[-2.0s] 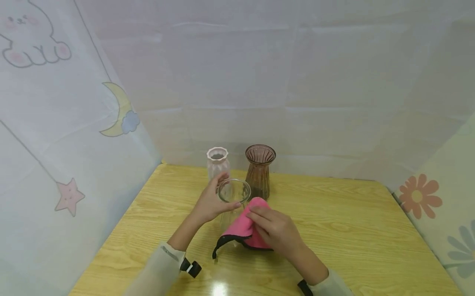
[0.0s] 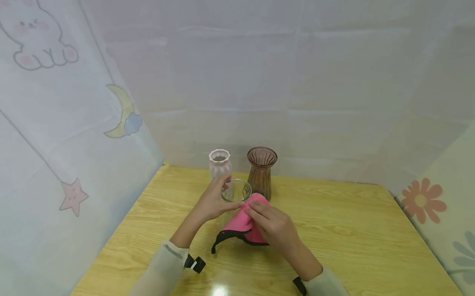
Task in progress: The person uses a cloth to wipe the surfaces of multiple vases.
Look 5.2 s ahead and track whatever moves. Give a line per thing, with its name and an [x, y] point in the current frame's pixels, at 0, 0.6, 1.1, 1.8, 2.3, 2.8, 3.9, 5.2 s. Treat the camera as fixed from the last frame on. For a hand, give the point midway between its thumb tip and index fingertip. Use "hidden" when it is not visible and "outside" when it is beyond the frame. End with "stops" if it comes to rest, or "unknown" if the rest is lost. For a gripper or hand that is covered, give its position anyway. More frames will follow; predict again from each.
pink cloth with black edging: [246, 224] [243, 227] [243, 234] [245, 225] [242, 223] [241, 230] [245, 224] [241, 236]
right hand: [253, 214] [248, 219] [248, 229] [253, 220] [250, 213] [247, 224] [253, 217] [246, 230]

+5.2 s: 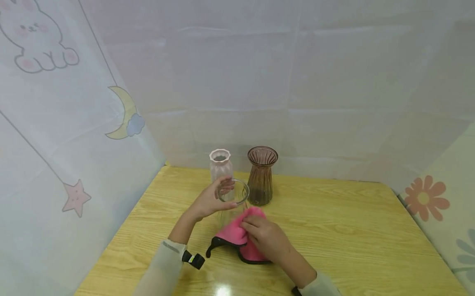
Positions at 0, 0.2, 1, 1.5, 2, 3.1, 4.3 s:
pink cloth with black edging: [242, 235] [242, 239] [247, 222] [242, 225] [242, 232] [247, 222] [244, 233]
right hand: [247, 230] [247, 235] [253, 212] [248, 215] [248, 226] [251, 214] [248, 228]

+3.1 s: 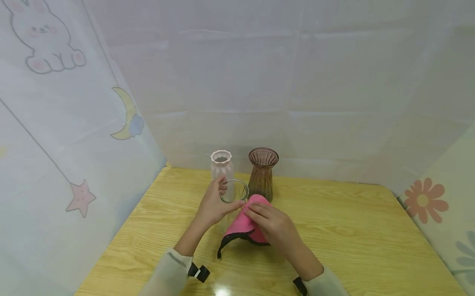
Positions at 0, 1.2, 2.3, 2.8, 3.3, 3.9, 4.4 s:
pink cloth with black edging: [248, 223] [245, 234] [247, 224] [242, 224] [242, 232] [245, 232] [248, 222]
right hand: [253, 215] [249, 229] [253, 216] [247, 213] [248, 226] [251, 227] [254, 215]

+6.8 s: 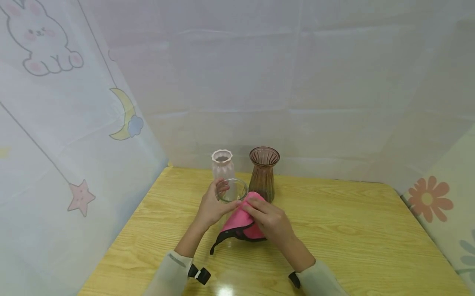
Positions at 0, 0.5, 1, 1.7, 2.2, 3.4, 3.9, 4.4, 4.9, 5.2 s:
pink cloth with black edging: [243, 220] [241, 223] [243, 235] [248, 221] [244, 217] [245, 235] [247, 222] [245, 218] [243, 223] [243, 228]
right hand: [251, 210] [248, 216] [246, 227] [255, 215] [249, 209] [248, 228] [254, 216] [250, 208] [248, 216] [248, 223]

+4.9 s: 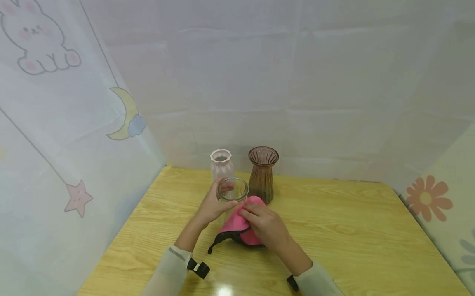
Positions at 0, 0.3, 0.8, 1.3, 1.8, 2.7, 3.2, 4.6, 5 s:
pink cloth with black edging: [242, 224] [242, 229] [245, 235] [247, 221] [243, 220] [247, 236] [248, 222] [243, 230] [245, 233]
right hand: [247, 216] [247, 224] [249, 228] [256, 215] [249, 210] [251, 228] [256, 216] [247, 224] [250, 226]

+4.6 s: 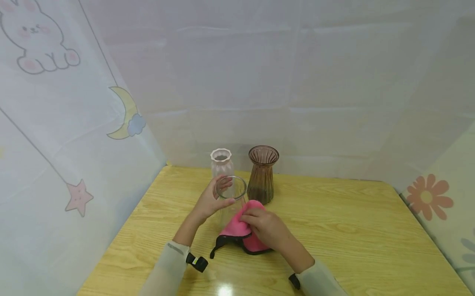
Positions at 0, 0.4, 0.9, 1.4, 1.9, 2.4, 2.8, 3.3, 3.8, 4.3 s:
pink cloth with black edging: [243, 229] [245, 232] [247, 216] [242, 218] [243, 222] [246, 232] [248, 219] [245, 220] [246, 227] [249, 237]
right hand: [248, 223] [250, 225] [255, 207] [248, 208] [249, 217] [251, 225] [254, 215] [249, 212] [249, 221] [250, 230]

